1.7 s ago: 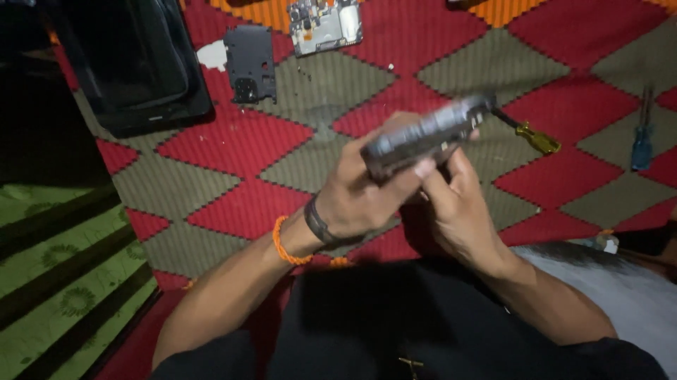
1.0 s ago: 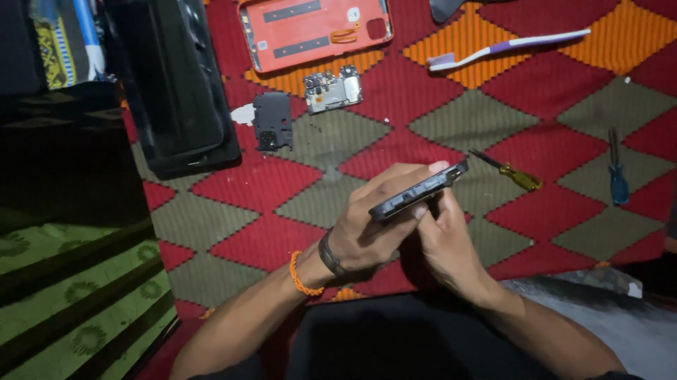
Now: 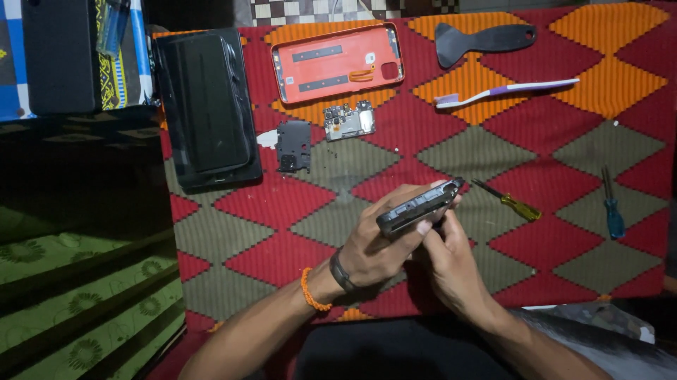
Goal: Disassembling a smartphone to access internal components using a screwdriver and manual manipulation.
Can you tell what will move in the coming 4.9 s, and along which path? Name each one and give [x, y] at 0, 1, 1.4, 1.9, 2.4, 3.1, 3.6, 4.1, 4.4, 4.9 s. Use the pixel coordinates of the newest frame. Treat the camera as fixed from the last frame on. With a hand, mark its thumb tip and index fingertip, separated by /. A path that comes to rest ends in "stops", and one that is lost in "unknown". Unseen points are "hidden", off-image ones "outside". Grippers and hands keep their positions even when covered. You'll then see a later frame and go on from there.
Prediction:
smartphone chassis with battery: [420, 209] [405, 205] [383, 168] [416, 183] [426, 188] [404, 193] stops
small black speaker module: hidden [426, 229] [429, 233] [496, 216] [494, 202] [423, 225] [365, 207] [343, 166] [346, 165] [344, 172]
left hand: [427, 224]/[437, 189] [421, 217]/[424, 181] [400, 173]/[413, 153] [411, 190]/[394, 149] [418, 215]/[400, 161] [417, 223]/[416, 209] [358, 199]/[354, 187] [333, 160]/[336, 155] [333, 163]/[340, 158] [336, 168]/[339, 164]
right hand: [418, 223]/[411, 204] [418, 238]/[417, 195] [434, 230]/[432, 201] [509, 212]/[503, 192] [500, 199]/[490, 179] [424, 231]/[425, 208] [369, 213]/[363, 192] [349, 172]/[347, 150] [354, 172]/[348, 151] [351, 177]/[346, 156]

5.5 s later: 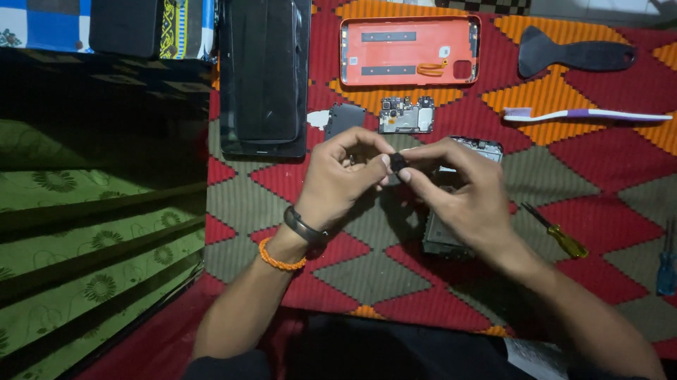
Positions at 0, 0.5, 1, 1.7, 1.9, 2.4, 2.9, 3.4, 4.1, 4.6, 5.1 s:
small black speaker module: [397, 165] [407, 159] [405, 164] [398, 168] [405, 162] [437, 141] [492, 163] [503, 166] [506, 170] [503, 171] [490, 184]
left hand: [388, 155]/[390, 142] [392, 156]/[400, 145] [392, 161]/[400, 153] [387, 161]/[392, 157] [380, 155]/[384, 150] [348, 135]/[348, 123] [393, 205]/[390, 199] [388, 199]/[388, 202] [390, 196]/[389, 202] [372, 155]/[369, 151] [401, 185]/[401, 172]
right hand: [403, 171]/[406, 150] [416, 163]/[415, 141] [412, 173]/[412, 152] [405, 175]/[408, 153] [409, 171]/[410, 147] [442, 151]/[443, 132] [496, 164]/[503, 150] [507, 169]/[515, 153] [510, 172]/[520, 156] [509, 171]/[516, 156] [497, 178]/[501, 156]

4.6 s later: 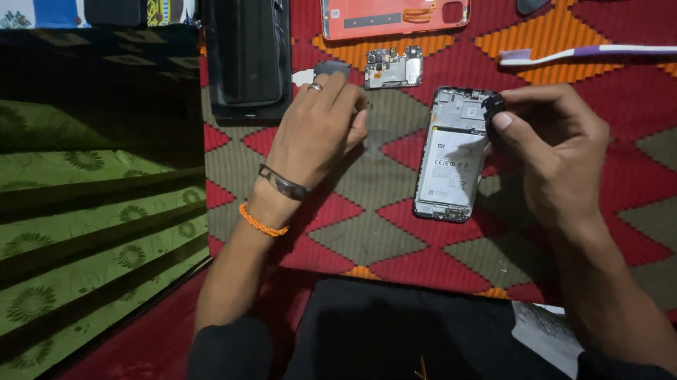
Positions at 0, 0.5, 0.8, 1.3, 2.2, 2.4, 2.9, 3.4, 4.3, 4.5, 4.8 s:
small black speaker module: [493, 116] [478, 131] [465, 138] [458, 142] [450, 145] [449, 146] [463, 136] [452, 138] [447, 131] stops
left hand: [359, 111]/[355, 106] [382, 135]/[382, 122] [435, 166]/[442, 141] [430, 165]/[434, 150] [417, 162]/[421, 148] [413, 161]/[418, 154] [356, 105]/[366, 95] [406, 141]/[407, 108] [427, 153]/[436, 125] stops
right hand: [499, 116]/[507, 99] [485, 124]/[490, 100] [476, 130]/[490, 112] [470, 134]/[490, 117] [460, 142]/[477, 121] [462, 142]/[476, 122] [478, 130]/[492, 115] [466, 134]/[480, 115] [467, 129]/[472, 118] [480, 124]/[472, 115] [466, 131]/[468, 115]

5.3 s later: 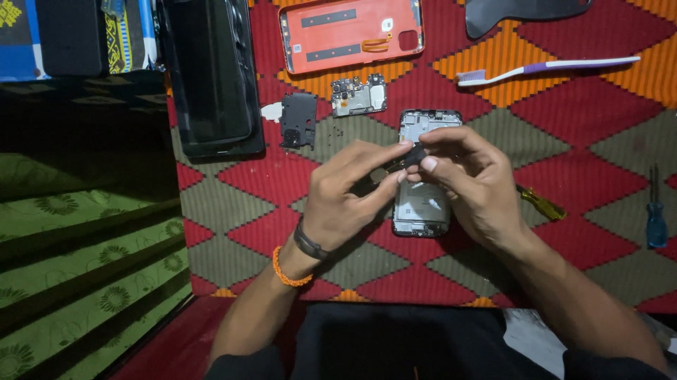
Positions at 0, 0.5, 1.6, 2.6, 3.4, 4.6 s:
small black speaker module: [408, 159] [417, 162] [409, 167] [385, 182] [381, 176] [375, 166]
left hand: [403, 176]/[405, 144] [407, 178]/[417, 160] [406, 172]/[417, 154] [408, 178]/[411, 162] [399, 170]/[405, 164] [390, 165]/[396, 160]
right hand: [428, 163]/[423, 140] [430, 162]/[435, 134] [420, 164]/[430, 150] [415, 162]/[421, 162] [410, 164]/[418, 167] [406, 164]/[405, 165]

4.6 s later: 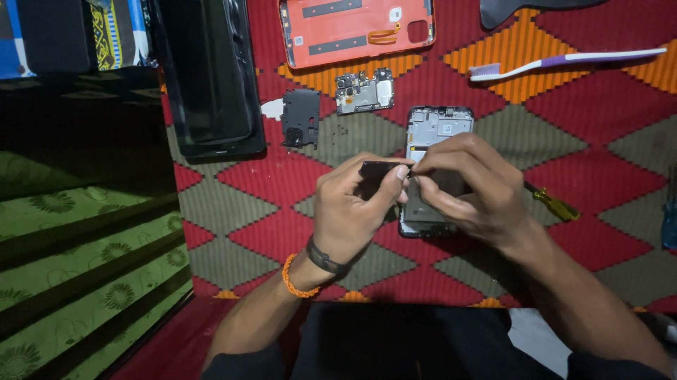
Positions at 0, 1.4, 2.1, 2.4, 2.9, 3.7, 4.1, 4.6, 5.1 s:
small black speaker module: [385, 170] [386, 166] [385, 169] [379, 166] [321, 145] [269, 160] [266, 159] [241, 162] [262, 145]
left hand: [402, 169]/[408, 164] [399, 166]/[407, 164] [404, 164]/[408, 172] [398, 160]/[405, 165] [336, 142]/[346, 133] [283, 159]/[298, 142] [277, 155]/[292, 141] [255, 157]/[269, 140] [270, 154]/[282, 123]
right hand: [418, 167]/[417, 168] [420, 167]/[425, 160] [416, 166]/[413, 166] [411, 170]/[407, 163] [430, 155]/[428, 144] [444, 168]/[431, 122] [402, 171]/[411, 145] [392, 159]/[404, 140] [401, 133]/[404, 120]

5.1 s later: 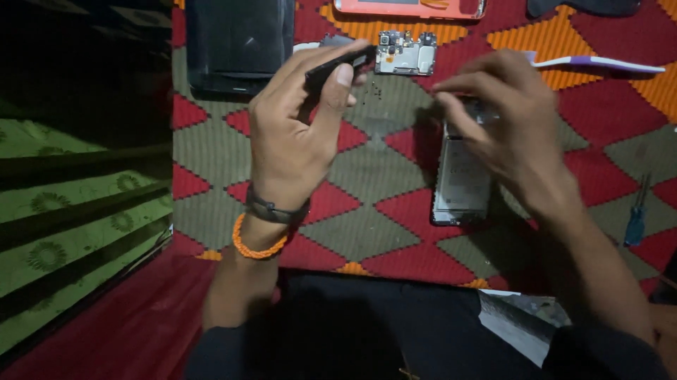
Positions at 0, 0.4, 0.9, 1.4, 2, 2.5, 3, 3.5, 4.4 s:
small black speaker module: [340, 66] [361, 151] [362, 128] [359, 36] [355, 37] [348, 32] stops
dark gray motherboard cover: [336, 41] [336, 41] [336, 41] [336, 41] [336, 41] [347, 69] [339, 78] stops
left hand: [347, 78]/[359, 49] [350, 154]/[373, 134] [369, 157]/[373, 102] [353, 39]/[355, 18] [350, 41]/[350, 15] [362, 84]/[340, 61] [359, 84]/[331, 61] [451, 164]/[459, 138] [455, 214]/[463, 132]
right hand: [442, 101]/[449, 87] [518, 114]/[521, 111] [523, 121]/[524, 120] [528, 123]/[532, 121] [518, 127]/[520, 124] [517, 127]/[517, 123] [518, 127]/[520, 123] [523, 135]/[523, 127] [492, 151]/[498, 134]

